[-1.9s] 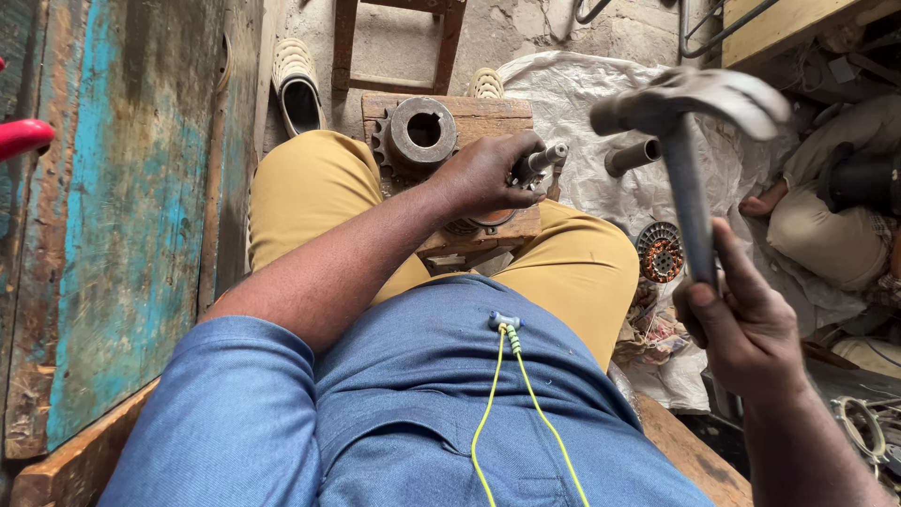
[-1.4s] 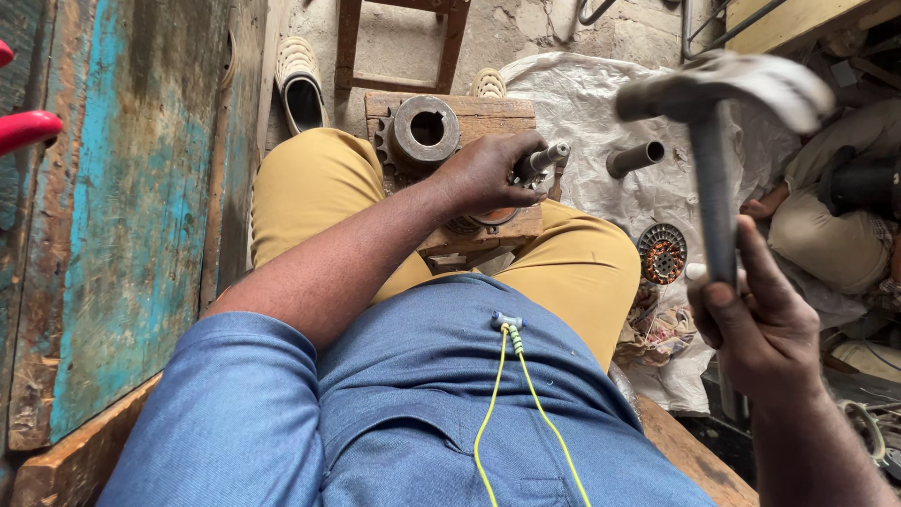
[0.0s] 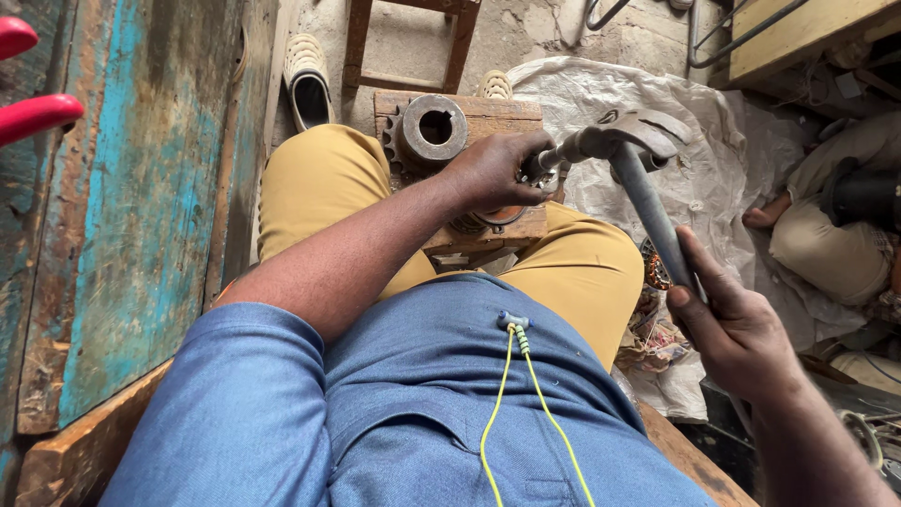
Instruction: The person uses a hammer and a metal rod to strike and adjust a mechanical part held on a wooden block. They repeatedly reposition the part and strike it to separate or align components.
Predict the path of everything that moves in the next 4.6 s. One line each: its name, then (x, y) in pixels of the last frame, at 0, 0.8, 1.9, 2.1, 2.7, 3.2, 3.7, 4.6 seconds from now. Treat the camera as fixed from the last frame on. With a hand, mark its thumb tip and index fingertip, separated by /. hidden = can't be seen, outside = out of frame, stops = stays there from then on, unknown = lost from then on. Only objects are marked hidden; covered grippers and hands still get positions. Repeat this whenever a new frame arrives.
claw hammer with metal handle: (648, 208) (671, 205) (650, 212) (639, 221) (544, 230) (556, 257) stops
left hand: (549, 199)/(549, 161) (546, 198)/(549, 157) (542, 198)/(541, 152) (546, 204)/(547, 147) (468, 172)/(459, 146) (478, 179)/(473, 162) (483, 180)/(479, 162) (484, 185)/(479, 169)
right hand: (675, 299)/(683, 239) (693, 300)/(706, 234) (671, 301)/(680, 239) (648, 287)/(656, 233) (542, 249)/(542, 207) (549, 201)/(576, 128) (532, 188)/(553, 116) (521, 194)/(550, 131)

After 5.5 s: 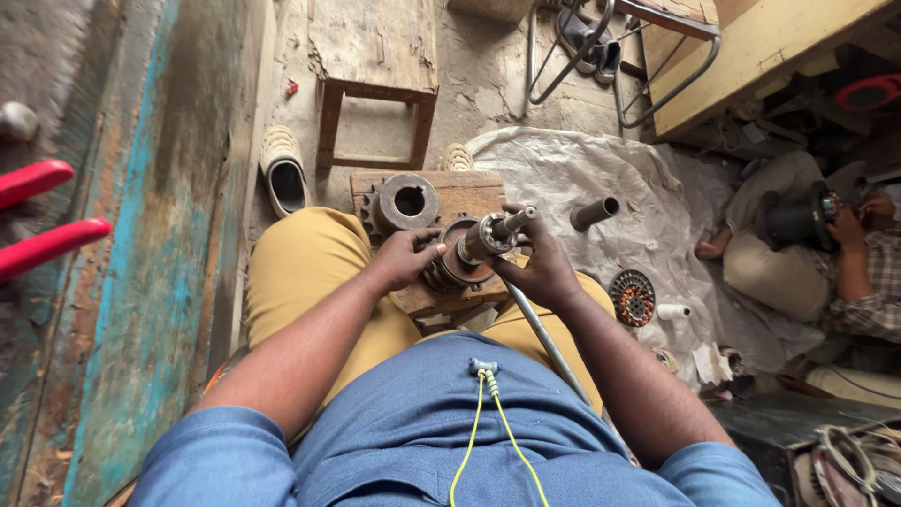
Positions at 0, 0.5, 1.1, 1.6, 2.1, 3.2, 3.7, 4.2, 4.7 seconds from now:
claw hammer with metal handle: (532, 318) (532, 318) (532, 318) (532, 318) (532, 318) (532, 318) (505, 281) (524, 264) (540, 263)
rotor shaft with rusty round end cover: (486, 239) (485, 240) (486, 243) (489, 240) (507, 248) (425, 194) (425, 231) (408, 227) (430, 244)
left hand: (444, 249)/(439, 232) (445, 250)/(444, 235) (448, 253)/(445, 234) (449, 251)/(446, 233) (437, 223)/(433, 224) (465, 222)/(457, 209) (432, 254)/(427, 222) (424, 259)/(413, 226) (436, 257)/(423, 218)
right hand: (489, 262)/(509, 201) (482, 263)/(512, 202) (484, 267)/(513, 198) (480, 266)/(513, 193) (498, 268)/(521, 224) (500, 286)/(539, 230) (512, 298)/(521, 263) (529, 292)/(532, 283) (578, 332)/(571, 301)

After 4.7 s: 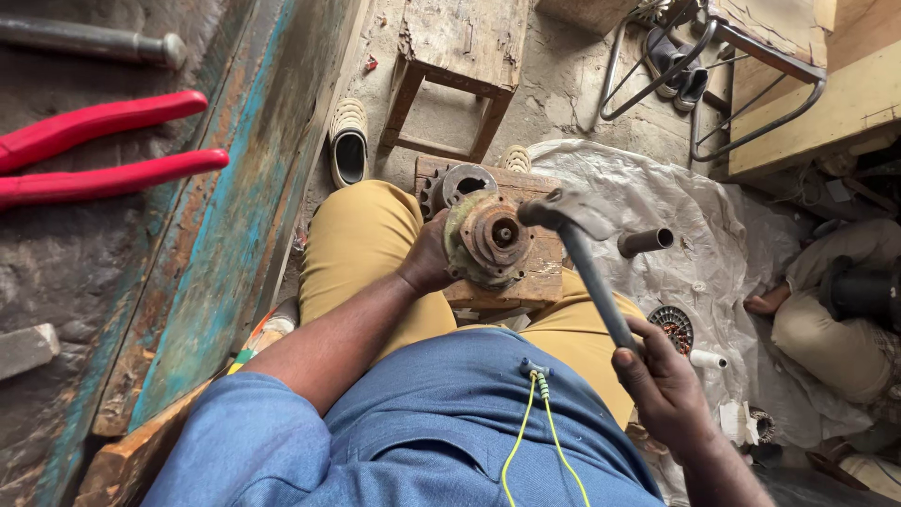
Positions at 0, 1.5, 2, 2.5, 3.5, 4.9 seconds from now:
claw hammer with metal handle: (593, 282) (587, 329) (612, 329) (629, 303) (622, 278) (599, 270)
right hand: (621, 358)/(617, 325) (615, 392)/(618, 348) (627, 385)/(627, 340) (643, 380)/(648, 333) (644, 364)/(647, 314) (625, 351)/(626, 304)

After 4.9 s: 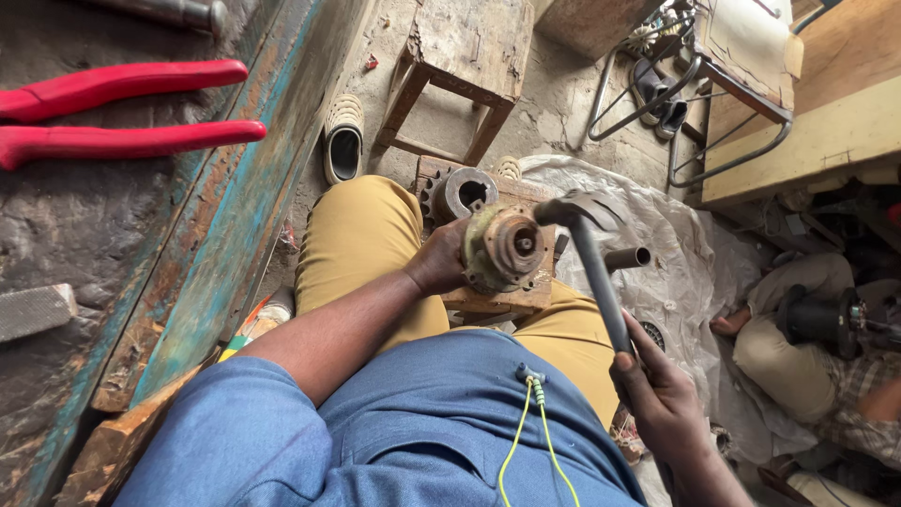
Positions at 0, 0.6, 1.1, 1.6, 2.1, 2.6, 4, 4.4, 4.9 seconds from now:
claw hammer with metal handle: (600, 284) (594, 321) (575, 325) (580, 297) (621, 295) (691, 352) (606, 286) (673, 341) (633, 346)
right hand: (621, 365)/(624, 320) (616, 397)/(618, 356) (607, 395)/(608, 348) (614, 378)/(615, 332) (636, 372)/(640, 326) (676, 417)/(667, 380) (624, 358)/(628, 317) (666, 410)/(663, 369) (636, 412)/(644, 363)

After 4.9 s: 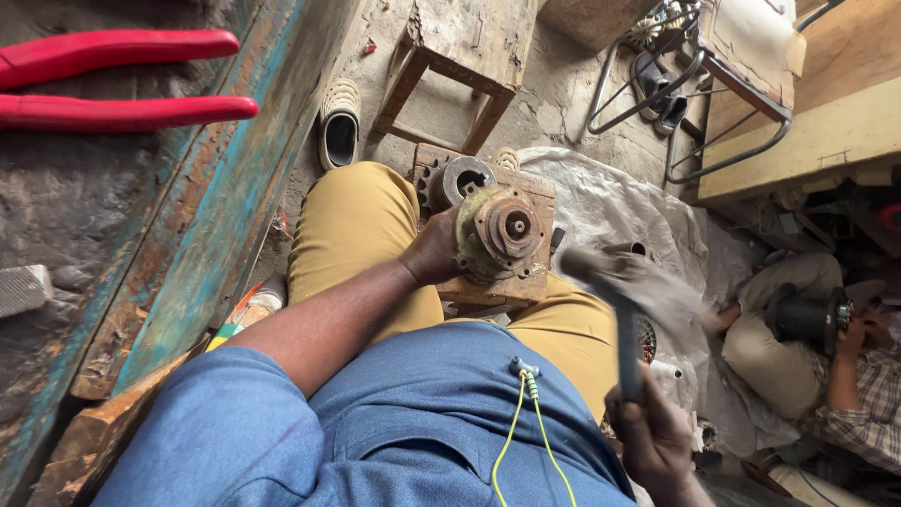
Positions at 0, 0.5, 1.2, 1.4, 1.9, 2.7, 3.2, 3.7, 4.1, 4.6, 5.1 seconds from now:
claw hammer with metal handle: (626, 341) (657, 315) (601, 290) (659, 314) (636, 318) (659, 304) (693, 329) (717, 352) (594, 315) (595, 272) (601, 285)
rotor shaft with rusty round end cover: (498, 232) (505, 245) (500, 240) (498, 236) (499, 234) (505, 252) (502, 236) (498, 226) (496, 227) (504, 236) (499, 238)
left hand: (495, 250)/(496, 204) (500, 266)/(502, 216) (497, 265)/(497, 212) (494, 258)/(498, 213) (497, 262)/(499, 213) (499, 275)/(505, 223) (498, 263)/(497, 208) (495, 251)/(495, 204) (499, 256)/(496, 209) (498, 263)/(496, 210) (497, 267)/(498, 208)
right hand: (628, 406)/(636, 359) (649, 382)/(649, 338) (624, 369)/(625, 325) (663, 397)/(669, 346) (647, 404)/(650, 351) (649, 381)/(658, 334) (666, 405)/(687, 360) (674, 417)/(680, 369) (617, 397)/(620, 344) (619, 345)/(622, 301) (621, 365)/(625, 323)

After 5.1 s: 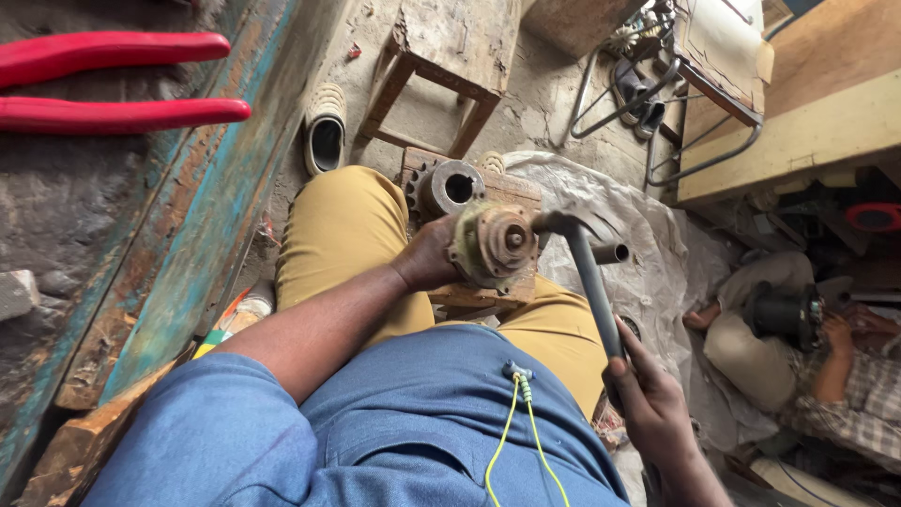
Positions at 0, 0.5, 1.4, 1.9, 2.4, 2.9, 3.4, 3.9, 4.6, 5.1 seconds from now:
claw hammer with metal handle: (593, 289) (584, 327) (700, 342) (693, 302) (630, 298) (562, 301) (529, 283) (535, 283) (535, 282) (543, 312)
rotor shaft with rusty round end cover: (493, 244) (494, 244) (496, 249) (495, 248) (496, 255) (487, 237) (479, 212) (451, 205) (449, 201) (494, 228)
left hand: (491, 273)/(491, 214) (491, 271)/(493, 217) (490, 275)/(493, 218) (490, 277)/(495, 220) (493, 280)/(496, 225) (487, 257)/(490, 216) (487, 255)/(482, 229) (468, 208)/(469, 213) (469, 213)/(466, 205) (489, 269)/(496, 234)
right hand: (614, 367)/(617, 326) (603, 398)/(606, 358) (680, 402)/(666, 376) (686, 383)/(686, 337) (640, 378)/(642, 337) (578, 354)/(577, 326) (532, 327)/(543, 293) (538, 322)/(546, 290) (539, 321)/(547, 293) (571, 301)/(595, 255)

